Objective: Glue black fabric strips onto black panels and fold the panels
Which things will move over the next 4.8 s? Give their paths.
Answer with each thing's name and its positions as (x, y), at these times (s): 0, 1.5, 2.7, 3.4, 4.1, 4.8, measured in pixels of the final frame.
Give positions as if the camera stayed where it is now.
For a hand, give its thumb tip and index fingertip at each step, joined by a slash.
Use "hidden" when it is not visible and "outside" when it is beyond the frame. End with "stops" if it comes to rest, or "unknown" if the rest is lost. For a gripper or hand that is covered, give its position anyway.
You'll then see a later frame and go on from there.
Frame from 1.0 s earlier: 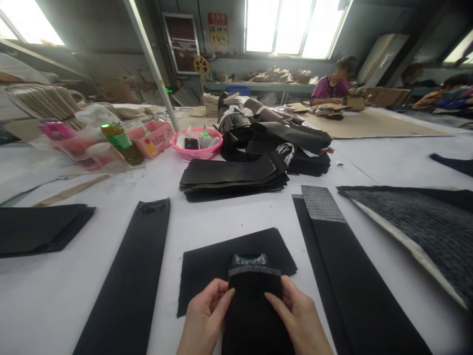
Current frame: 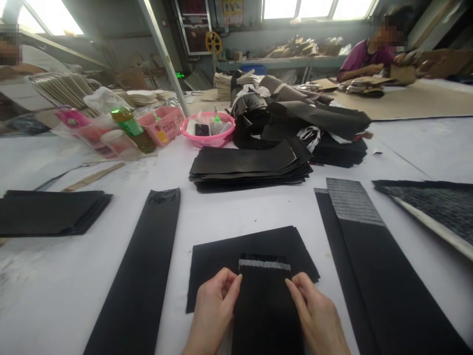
black fabric strip with grey edge: (267, 311) (266, 311) (266, 311) (267, 319) (266, 326) (267, 327)

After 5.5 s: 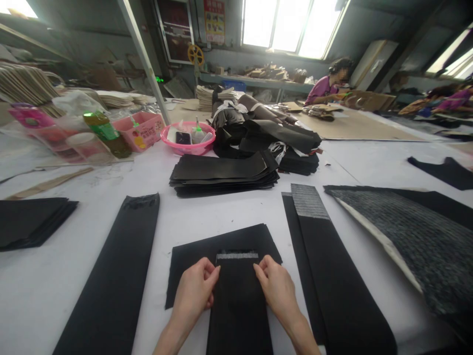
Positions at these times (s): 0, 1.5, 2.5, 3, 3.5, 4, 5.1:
black fabric strip with grey edge: (239, 306) (239, 316) stops
left hand: (221, 265)/(215, 278) (229, 262)/(231, 264) (229, 260)/(236, 254) (230, 262)/(237, 253) (228, 262)/(240, 252) (229, 264)/(241, 253) (230, 264)/(247, 252)
right hand: (260, 264)/(263, 275) (241, 256)/(240, 249) (242, 255)/(242, 258) (245, 259)/(240, 259) (248, 258)/(245, 259) (253, 258)/(247, 257) (263, 259)/(259, 258)

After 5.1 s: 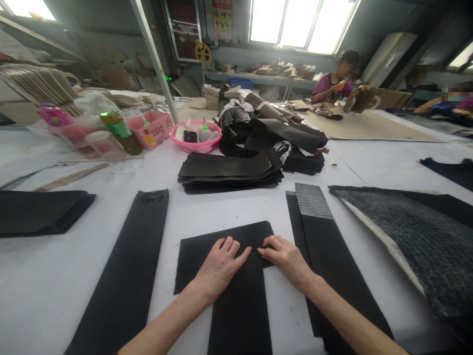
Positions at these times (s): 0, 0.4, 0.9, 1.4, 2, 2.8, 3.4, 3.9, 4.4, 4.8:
black fabric strip with grey edge: (241, 306) (240, 308) (240, 303) (240, 302) (241, 299) (245, 298) (245, 308) (243, 316) outside outside
left hand: (234, 257)/(250, 247) (233, 255)/(242, 247) (226, 254)/(234, 248) (222, 254)/(231, 248) (215, 256)/(228, 249) (219, 259)/(230, 249) (209, 256)/(221, 252) (228, 261)/(232, 254) (239, 285)/(237, 291) (237, 314)/(232, 326)
right hand: (265, 254)/(262, 253) (250, 258)/(244, 248) (251, 254)/(237, 248) (251, 254)/(235, 248) (251, 252)/(234, 247) (256, 253)/(244, 249) (262, 256)/(259, 249) (251, 261)/(255, 259) (249, 284)/(247, 289) (263, 316)/(253, 317)

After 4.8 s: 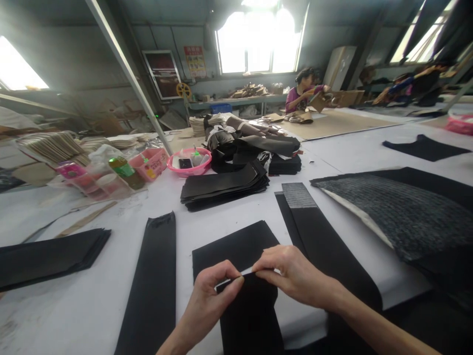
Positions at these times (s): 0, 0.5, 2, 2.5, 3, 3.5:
black fabric strip with grey edge: (248, 316) (243, 321) (277, 249) (279, 235) (215, 175) (221, 179)
left hand: (241, 277)/(240, 289) (232, 284)/(231, 296) (264, 322)/(264, 264) (221, 291)/(226, 282) (177, 172)/(173, 175) (127, 289)/(121, 284)
right hand: (258, 273)/(252, 277) (279, 261)/(269, 250) (339, 211)/(334, 201) unknown

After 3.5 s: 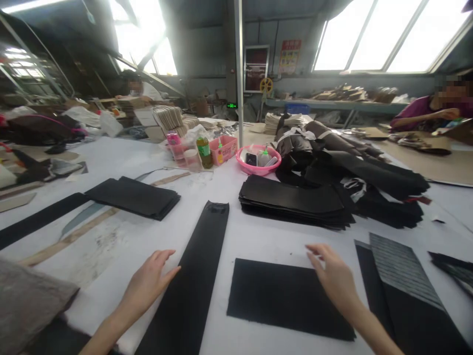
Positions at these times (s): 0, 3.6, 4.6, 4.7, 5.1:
black panel with glued end: (194, 276) outside outside outside outside
black fabric strip with grey edge: (418, 320) (418, 320) (418, 320) (418, 320) outside
left hand: (178, 266)/(175, 256) (264, 347)/(264, 303) outside/(280, 342) stops
right hand: (312, 255)/(308, 251) outside outside outside outside

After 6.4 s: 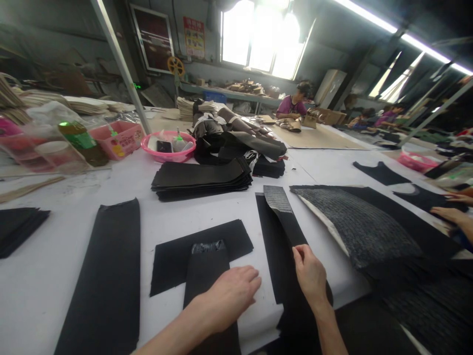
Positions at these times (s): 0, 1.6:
black fabric strip with grey edge: (301, 251) (273, 263)
left hand: (253, 297)/(262, 288) (271, 265)/(279, 260)
right hand: (295, 249)/(295, 254) (296, 270)/(297, 262)

